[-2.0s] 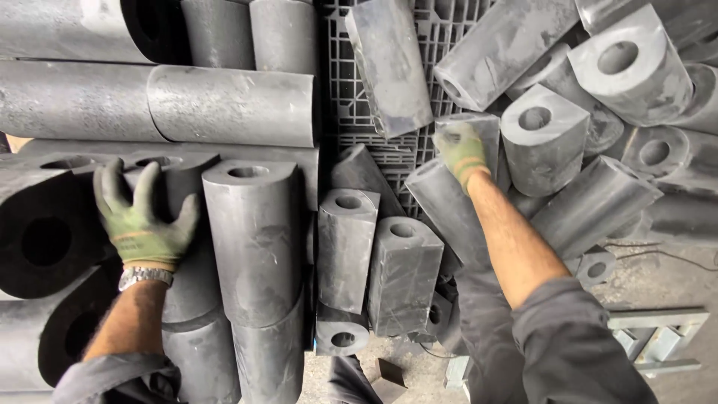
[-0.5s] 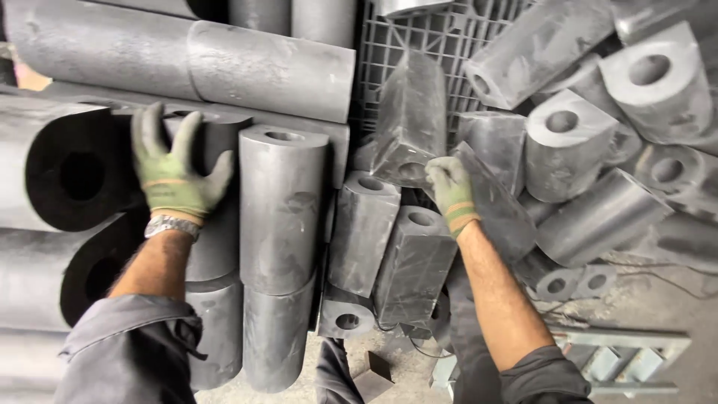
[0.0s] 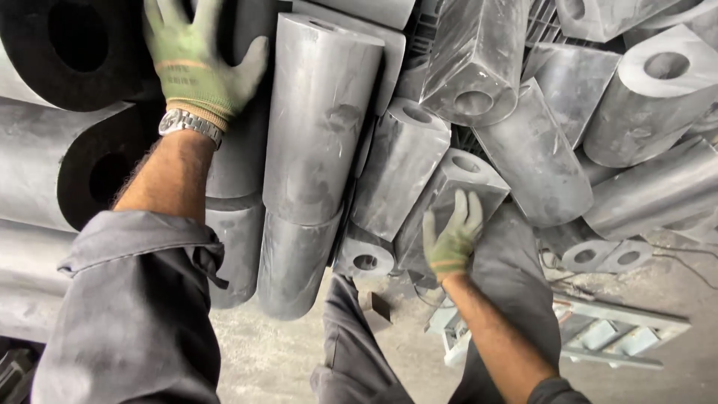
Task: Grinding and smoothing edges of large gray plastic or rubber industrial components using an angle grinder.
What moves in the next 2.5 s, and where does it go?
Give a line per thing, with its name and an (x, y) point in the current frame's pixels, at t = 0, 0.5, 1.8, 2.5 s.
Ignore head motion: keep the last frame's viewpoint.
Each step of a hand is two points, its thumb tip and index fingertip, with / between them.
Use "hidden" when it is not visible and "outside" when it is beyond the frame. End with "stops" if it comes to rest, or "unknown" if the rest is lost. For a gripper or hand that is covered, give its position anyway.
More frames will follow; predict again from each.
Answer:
gray D-shaped rubber block with bore: (451, 213) (448, 188) (420, 270) hidden
right hand: (426, 207)/(461, 188) (412, 188)/(446, 175) (370, 292)/(378, 284) (390, 296)/(391, 297)

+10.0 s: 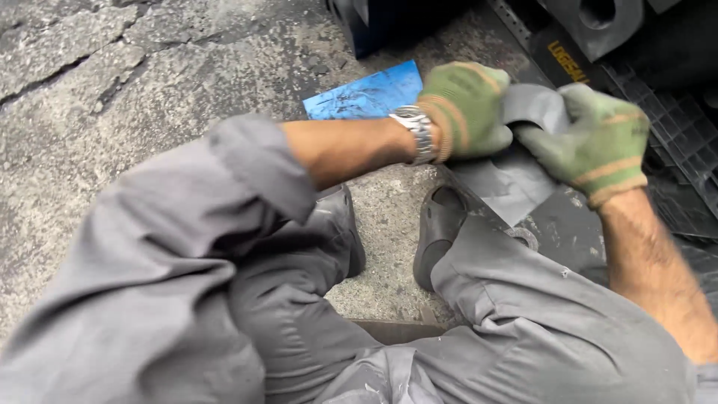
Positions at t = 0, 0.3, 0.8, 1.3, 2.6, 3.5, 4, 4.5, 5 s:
gray D-shaped rubber block with bore: (510, 151) (406, 101) (374, 63) (348, 74) (320, 103) (350, 112) (355, 116) stops
blue rectangular plate: (368, 99) (368, 99) (368, 99) (366, 147) (343, 146) stops
teal angle grinder with green disc: (521, 239) (521, 239) (521, 239) (521, 239) (521, 239) (521, 239) (554, 207) (631, 138) (518, 165)
left hand: (496, 126)/(490, 99) (380, 85)/(358, 67) (343, 50)/(313, 25) (322, 52)/(300, 23) (346, 132)/(345, 65) (365, 142)/(384, 79) (474, 183)/(456, 159) (642, 298)/(574, 196) (485, 311)/(447, 232)
right hand: (526, 124)/(558, 111) (406, 73)/(422, 44) (400, 2)/(405, 19) (405, 134)/(425, 125) (558, 274)/(562, 254) (497, 294)/(508, 282) (480, 220)/(499, 206) (658, 268)/(612, 200) (489, 174)/(473, 169)

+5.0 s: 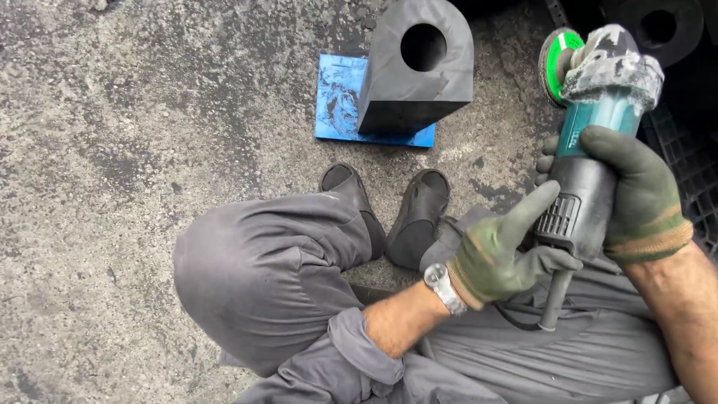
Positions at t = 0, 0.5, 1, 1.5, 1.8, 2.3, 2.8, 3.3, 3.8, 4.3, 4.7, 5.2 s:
teal angle grinder with green disc: (595, 140) (606, 158) (537, 152) (530, 152) (540, 159) (525, 176) (502, 169) (509, 163) (503, 163) (508, 158) (524, 152) (518, 146)
left hand: (567, 262)/(540, 186) (600, 288)/(570, 192) (499, 190)/(509, 195) (521, 197)/(520, 193) (526, 192)/(531, 198) (509, 206)/(495, 201) (493, 203)/(488, 202) (495, 198)/(489, 191) (495, 195)/(490, 191) (498, 189)/(491, 184) (507, 195)/(498, 183) (491, 202)/(473, 176)
right hand: (593, 137)/(564, 133) (605, 148)/(567, 150) (518, 171)/(524, 143) (530, 154)/(519, 147) (539, 162)/(527, 151) (527, 179)/(512, 170) (499, 174)/(490, 164) (505, 167)/(498, 159) (497, 169)/(497, 160) (504, 163)/(502, 155) (523, 148)/(513, 142) (514, 143)/(508, 135)

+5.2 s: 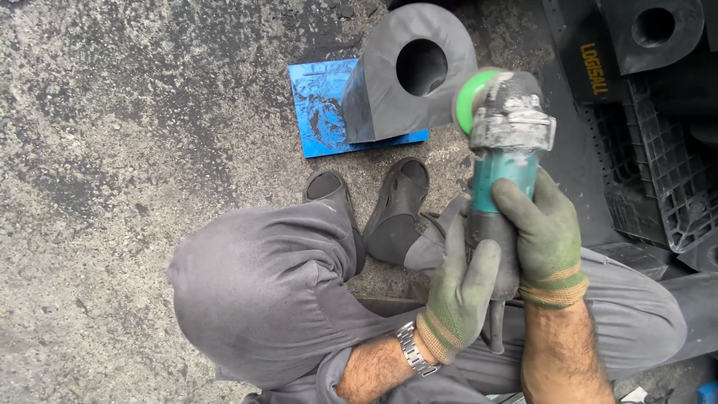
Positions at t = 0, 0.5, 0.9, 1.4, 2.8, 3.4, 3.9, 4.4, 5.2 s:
teal angle grinder with green disc: (505, 180) (479, 190) (475, 193) (448, 195) (448, 178) (553, 99) (505, 170) (495, 164) (501, 149)
left hand: (478, 249)/(457, 206) (476, 257)/(457, 210) (469, 259)/(460, 218) (459, 257)/(445, 215) (450, 243)/(428, 193) (300, 317)/(263, 198) (403, 130)/(349, 27) (400, 128)/(362, 39) (386, 133)/(335, 46)
right hand: (502, 184)/(493, 164) (479, 205)/(475, 180) (472, 208)/(470, 182) (443, 214)/(448, 184) (446, 186)/(443, 164) (531, 117)/(530, 80) (486, 178)/(489, 160) (476, 179)/(483, 153) (482, 163)/(490, 144)

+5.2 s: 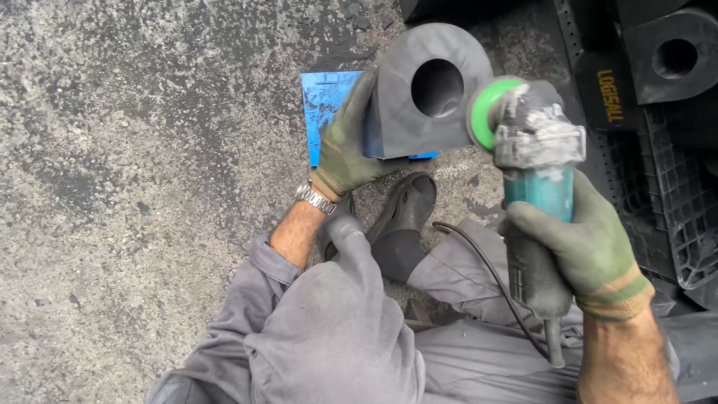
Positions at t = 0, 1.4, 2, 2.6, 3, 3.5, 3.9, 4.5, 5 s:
gray D-shaped rubber block with bore: (431, 92) (436, 93) (419, 99) (420, 99) (420, 100) (418, 99) (410, 97) stops
teal angle grinder with green disc: (537, 193) (561, 218) (540, 203) (528, 180) (527, 178) (504, 188) (531, 182) (493, 220) (514, 216)
left hand: (411, 162)/(368, 73) (409, 173)/(429, 93) (405, 104)/(397, 39) (384, 74)/(380, 39) (381, 73)/(378, 39) (374, 71)/(376, 40) (369, 53)/(377, 24) (373, 48)/(388, 23) (375, 49)/(390, 27)
right hand: (517, 208)/(523, 185) (545, 232)/(547, 200) (521, 225)/(534, 188) (508, 196)/(517, 171) (509, 192)/(514, 167) (484, 215)/(496, 172) (507, 204)/(519, 165) (477, 254)/(485, 204) (496, 243)/(509, 202)

